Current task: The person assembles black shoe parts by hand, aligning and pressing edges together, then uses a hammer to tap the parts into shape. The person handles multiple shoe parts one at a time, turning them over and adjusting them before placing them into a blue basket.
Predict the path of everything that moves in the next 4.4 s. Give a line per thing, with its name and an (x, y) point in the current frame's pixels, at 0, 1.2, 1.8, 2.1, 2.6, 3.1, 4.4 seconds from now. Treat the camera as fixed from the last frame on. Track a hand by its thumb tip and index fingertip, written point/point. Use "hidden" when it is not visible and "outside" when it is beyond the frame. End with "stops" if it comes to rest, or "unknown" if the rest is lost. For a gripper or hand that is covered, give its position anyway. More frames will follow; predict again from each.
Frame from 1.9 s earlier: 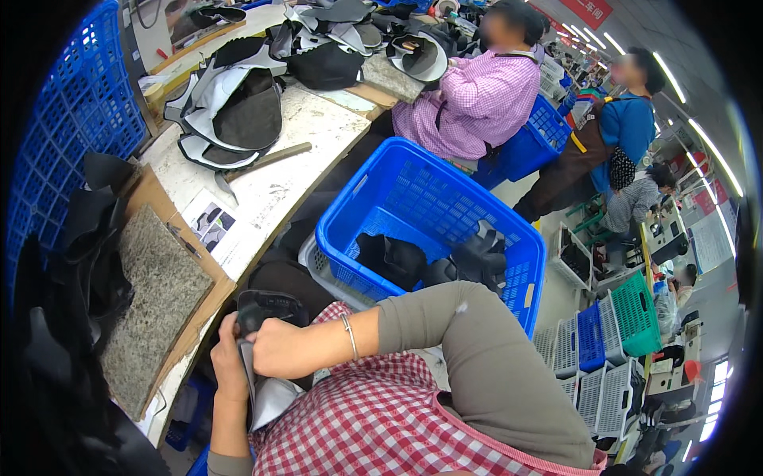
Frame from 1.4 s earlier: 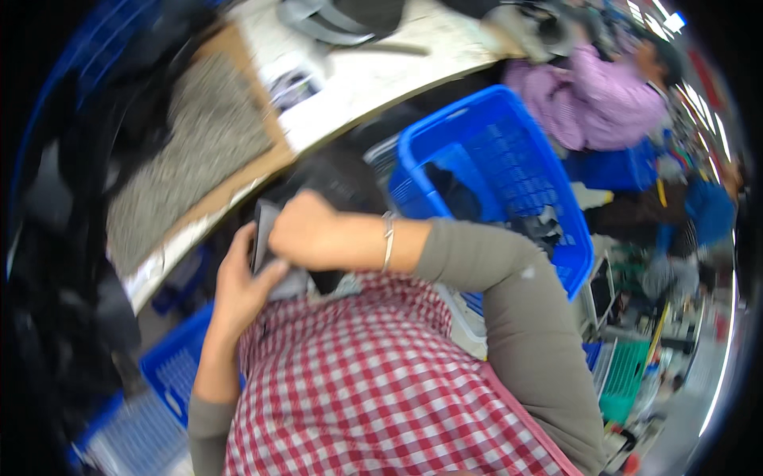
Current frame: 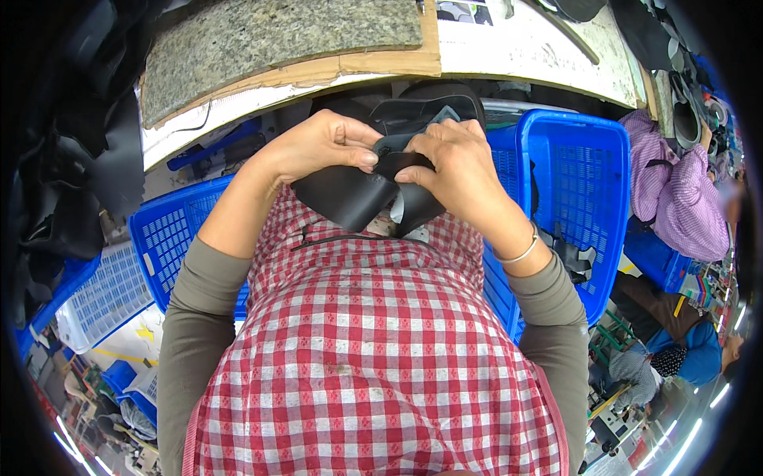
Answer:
left hand: (374, 160)/(386, 150) (376, 155)/(384, 149) (358, 140)/(370, 137) (342, 139)/(356, 135) (354, 153)/(364, 149) (345, 137)/(357, 131) (385, 159)/(392, 154)
right hand: (404, 176)/(416, 157) (404, 160)/(426, 148) (402, 165)/(420, 156) (391, 183)/(405, 171) (385, 164)/(403, 145) (392, 178)/(418, 162) (405, 153)/(427, 146)

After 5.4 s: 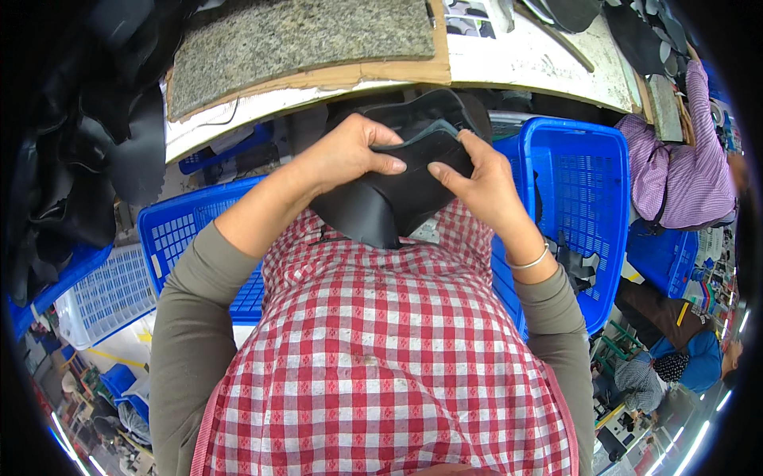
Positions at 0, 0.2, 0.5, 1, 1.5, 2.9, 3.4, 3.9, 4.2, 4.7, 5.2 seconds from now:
black leather shoe upper: (393, 178) (406, 173) (398, 177) (407, 176) (399, 181) outside hidden hidden hidden hidden hidden
black leather shoe upper with white and olive lining: (560, 12) (560, 12) (560, 12) (560, 12) (560, 12) (560, 12) (560, 12) (560, 12) outside outside (610, 54)
left hand: (399, 172)/(406, 163) (403, 169)/(408, 163) (410, 137)/(417, 138) (415, 139)/(430, 130) (424, 166)/(395, 160) outside unknown
right hand: (432, 170)/(448, 147) (444, 154)/(457, 147) (433, 167)/(451, 161) (435, 163)/(462, 137) (444, 153)/(453, 161) (392, 143)/(385, 138) (367, 171)/(361, 168) (471, 74)/(470, 62) outside (432, 51)/(430, 21) (445, 48)/(435, 27)

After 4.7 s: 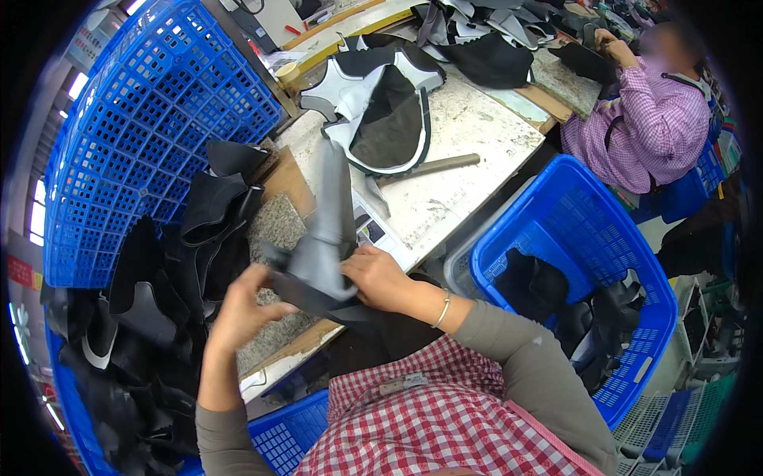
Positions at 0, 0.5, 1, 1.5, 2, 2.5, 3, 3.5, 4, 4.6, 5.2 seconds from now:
black leather shoe upper with white and olive lining: (320, 262) (341, 284) (307, 291) (323, 287) (308, 295) (299, 294) (309, 287) (319, 265) (325, 252) (286, 257) (285, 240)
left hand: (286, 310)/(281, 286) (356, 380)/(278, 329) (312, 352)/(292, 332) (319, 367)/(312, 367) (322, 371)/(322, 366) (281, 363)/(268, 359) (299, 359)/(300, 344) (311, 340)/(311, 326) (301, 329)/(303, 312) (246, 275)/(237, 233) (353, 302)/(326, 269)
right hand: (348, 285)/(330, 266) (340, 298)/(328, 282) (375, 315)/(356, 311) (369, 320)/(357, 329) (361, 299)/(369, 319) (401, 317)/(386, 322) (365, 323)/(362, 346) (395, 284)/(358, 242) (341, 269)/(334, 251) (307, 267)/(301, 250) (277, 251)/(277, 247)

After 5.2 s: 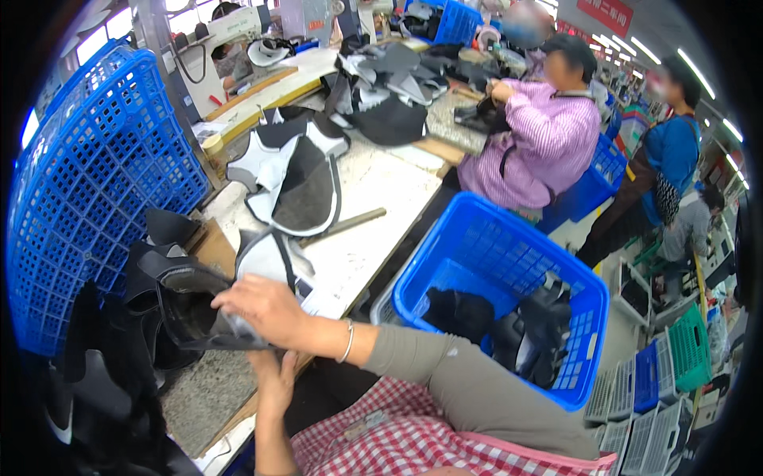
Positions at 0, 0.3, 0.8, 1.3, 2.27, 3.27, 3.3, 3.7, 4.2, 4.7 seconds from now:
black leather shoe upper with white and olive lining: (227, 303) (236, 315) (228, 346) (233, 354) (247, 368) (237, 370) (245, 369) (248, 365) (243, 363) (250, 339)
left hand: (297, 355)/(266, 328) (296, 357)/(282, 347) (239, 345)/(237, 331) (230, 349)/(231, 331) (223, 401)/(212, 394) (248, 375)/(233, 352) (243, 368)/(232, 349) (259, 364)/(245, 355) (239, 358)/(240, 346) (298, 412)/(293, 400)
right hand: (225, 309)/(224, 305) (232, 302)/(228, 295) (246, 332)/(240, 321) (252, 325)/(253, 322) (275, 372)/(264, 356) (255, 357)/(250, 350) (254, 360)/(248, 352) (265, 348)/(266, 344) (259, 363)/(260, 339) (250, 315)/(251, 315)

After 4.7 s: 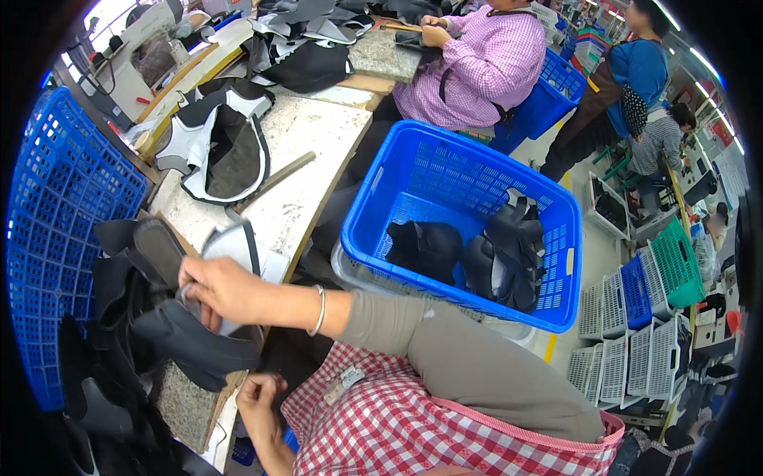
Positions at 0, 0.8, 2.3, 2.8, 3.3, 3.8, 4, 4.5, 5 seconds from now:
black leather shoe upper with white and olive lining: (197, 315) (204, 331) (227, 357) (216, 346) (205, 340) (203, 326) (199, 337) (215, 347) (113, 336)
left hand: (271, 380)/(264, 368) (219, 391)/(213, 383) (249, 397)/(234, 387) (179, 378)/(178, 369) (238, 378)/(234, 358) (253, 377)/(238, 369) (272, 401)/(244, 381) (262, 375)/(260, 365) (219, 383)/(213, 363)
right hand: (191, 292)/(192, 292) (245, 320)/(229, 317) (273, 351)/(252, 356) (231, 350)/(225, 344) (245, 318)/(237, 334) (237, 304)/(230, 318) (232, 306)/(230, 321) (248, 321)/(246, 329) (161, 334)/(174, 350)

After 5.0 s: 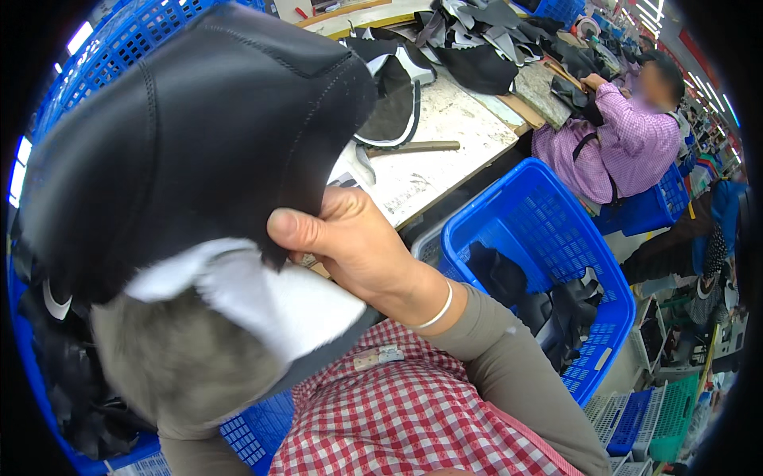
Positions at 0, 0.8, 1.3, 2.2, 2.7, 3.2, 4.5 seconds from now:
black leather shoe upper with white and olive lining: (203, 190) (289, 221) (286, 247) (350, 331) (352, 314) (367, 306) (362, 320)
left hand: (280, 296)/(292, 275) (295, 284)/(300, 264) (279, 271)/(285, 258) (305, 337)/(323, 350) (326, 352)/(321, 322) (361, 354)/(363, 343) (360, 350)/(366, 337)
right hand: (284, 217)/(279, 241) (318, 238)/(314, 236) (316, 242)/(322, 247) (378, 350)/(373, 346) (380, 350)/(378, 347) (373, 362)/(369, 344) (375, 344)/(385, 339)

